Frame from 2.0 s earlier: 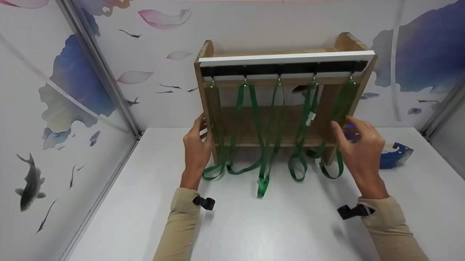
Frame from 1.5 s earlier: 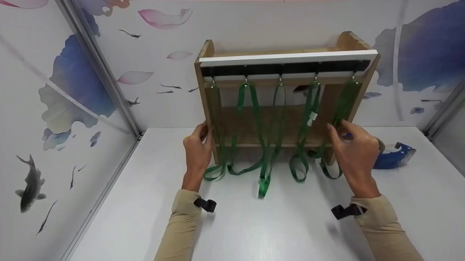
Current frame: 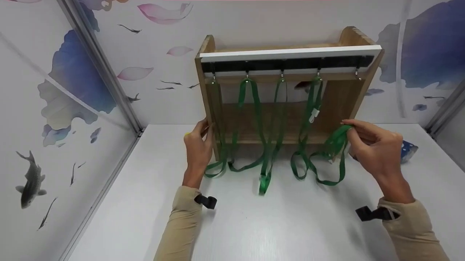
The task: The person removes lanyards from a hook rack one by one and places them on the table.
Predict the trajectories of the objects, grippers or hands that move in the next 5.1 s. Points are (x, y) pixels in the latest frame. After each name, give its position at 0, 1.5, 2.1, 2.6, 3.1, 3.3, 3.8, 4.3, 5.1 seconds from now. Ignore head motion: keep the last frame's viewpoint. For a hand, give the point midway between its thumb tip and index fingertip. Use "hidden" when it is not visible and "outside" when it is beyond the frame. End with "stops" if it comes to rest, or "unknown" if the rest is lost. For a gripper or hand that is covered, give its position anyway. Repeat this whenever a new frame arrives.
green lanyard: (334, 149) (340, 173) (343, 172) (348, 173) stops
green lanyard: (307, 128) (307, 128) (307, 128) (307, 128) (301, 124) (301, 124) (307, 125) (300, 124) (306, 141)
right hand: (350, 125) (340, 171) (335, 161) (322, 120) (306, 112) (307, 111) (321, 108) (309, 107) (318, 114)

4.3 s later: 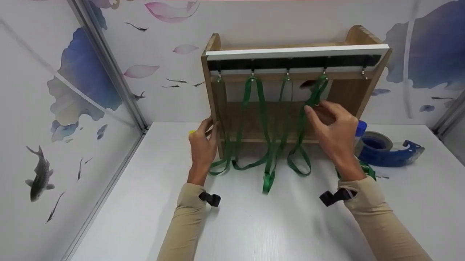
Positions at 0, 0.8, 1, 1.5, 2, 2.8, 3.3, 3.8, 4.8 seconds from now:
green lanyard: (305, 123) (311, 140) (317, 145) (320, 169) (322, 169) (305, 196) (305, 194) (306, 178) (326, 173)
right hand: (314, 106) (323, 113) (328, 121) (331, 133) (339, 135) (304, 187) (305, 193) (310, 177) (289, 131)

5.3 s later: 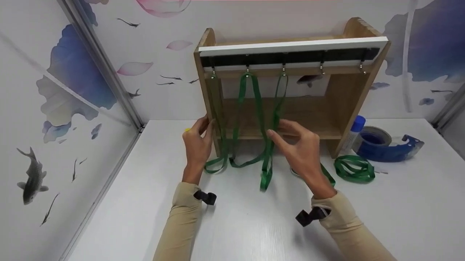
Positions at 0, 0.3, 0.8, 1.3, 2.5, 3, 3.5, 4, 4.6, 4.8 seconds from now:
green lanyard: (273, 134) (273, 133) (276, 131) (275, 166) (268, 179) stops
right hand: (276, 129) (277, 130) (283, 124) (287, 125) (278, 174) (278, 171) (277, 176) (277, 178) (297, 152) (338, 123)

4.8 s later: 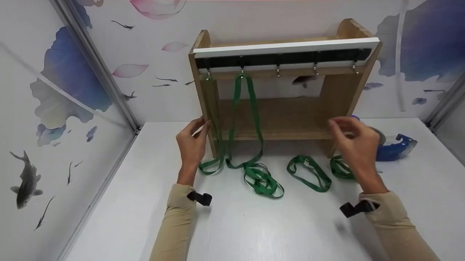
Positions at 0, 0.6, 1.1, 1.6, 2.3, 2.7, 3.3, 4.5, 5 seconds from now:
green lanyard: (245, 123) (245, 123) (245, 123) (251, 116) (247, 115) (249, 122) (257, 138) (214, 153) (221, 172)
left hand: (212, 120) (210, 118) (242, 118) (259, 114) (254, 112) (247, 102) (257, 107) (213, 125) (238, 158)
right hand: (333, 123) (345, 117) stops

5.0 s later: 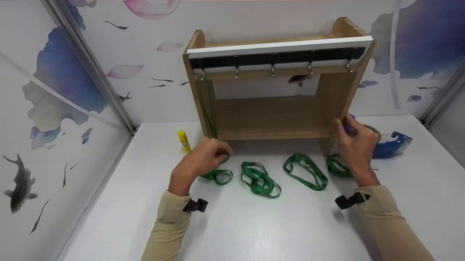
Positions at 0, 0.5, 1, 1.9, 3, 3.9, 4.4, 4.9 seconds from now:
green lanyard: (218, 173) (219, 179) (217, 183) (214, 178) stops
green lanyard: (209, 122) (209, 122) (209, 122) (210, 125) (203, 127) (232, 138) (232, 139) (225, 137)
left hand: (235, 158) (237, 173) (238, 175) (219, 131) (200, 114) (229, 118) (229, 121) (215, 117)

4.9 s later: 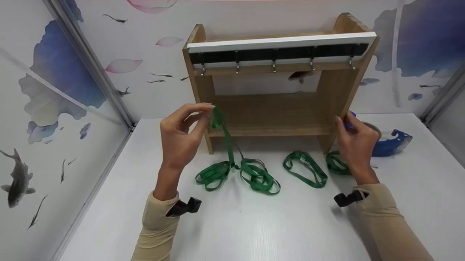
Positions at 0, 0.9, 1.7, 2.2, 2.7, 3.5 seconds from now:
green lanyard: (225, 133) (168, 133) (176, 148) (168, 149) (176, 150) (189, 166)
left hand: (215, 113) (160, 116) (166, 124) (153, 124) (166, 127) (201, 172)

